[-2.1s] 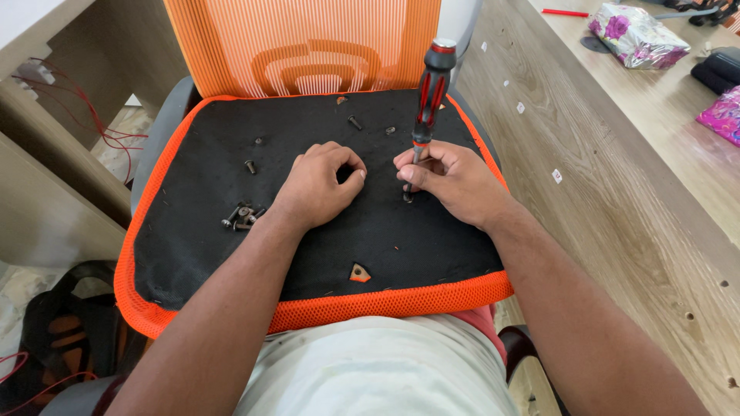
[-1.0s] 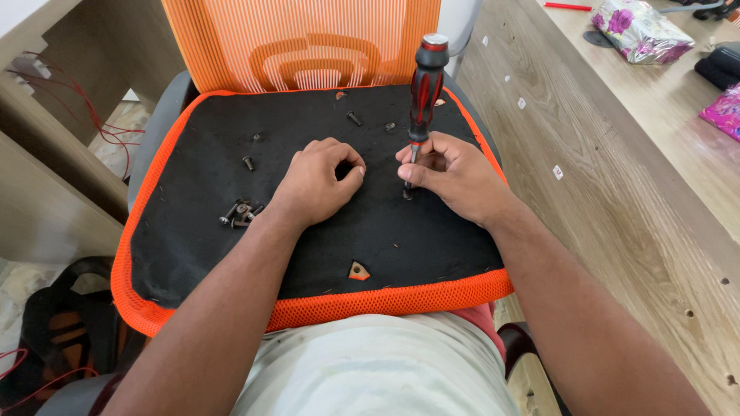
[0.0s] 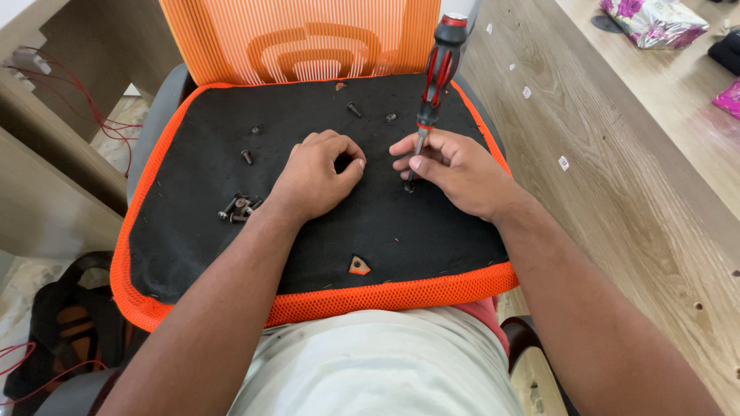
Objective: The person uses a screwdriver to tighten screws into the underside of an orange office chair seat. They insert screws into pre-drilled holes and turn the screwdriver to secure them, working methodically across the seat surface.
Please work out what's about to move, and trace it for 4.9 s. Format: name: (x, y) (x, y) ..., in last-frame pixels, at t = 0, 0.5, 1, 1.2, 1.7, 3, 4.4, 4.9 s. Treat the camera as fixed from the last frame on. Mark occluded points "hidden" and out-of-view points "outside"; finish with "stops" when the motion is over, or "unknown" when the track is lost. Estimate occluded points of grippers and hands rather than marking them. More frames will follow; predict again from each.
red and black screwdriver: (432, 98) (432, 99) (433, 97) (432, 97) (420, 96) (419, 96) (416, 100) (426, 98)

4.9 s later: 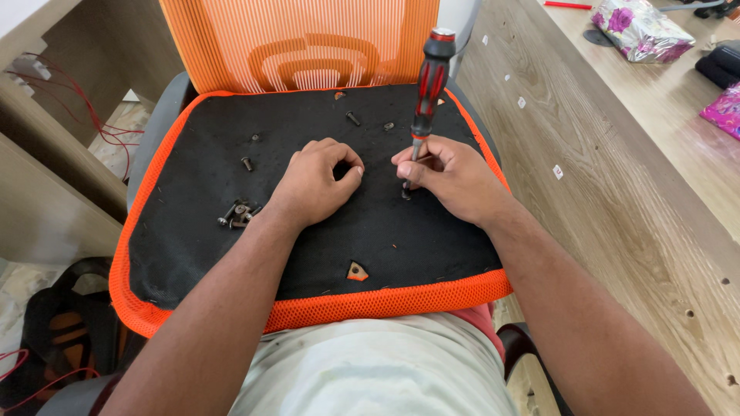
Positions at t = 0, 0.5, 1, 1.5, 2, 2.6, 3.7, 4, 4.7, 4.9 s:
red and black screwdriver: (425, 107) (426, 110) (424, 107) (402, 116) (419, 113) (415, 113) (412, 113) (427, 109) (427, 109) (416, 111)

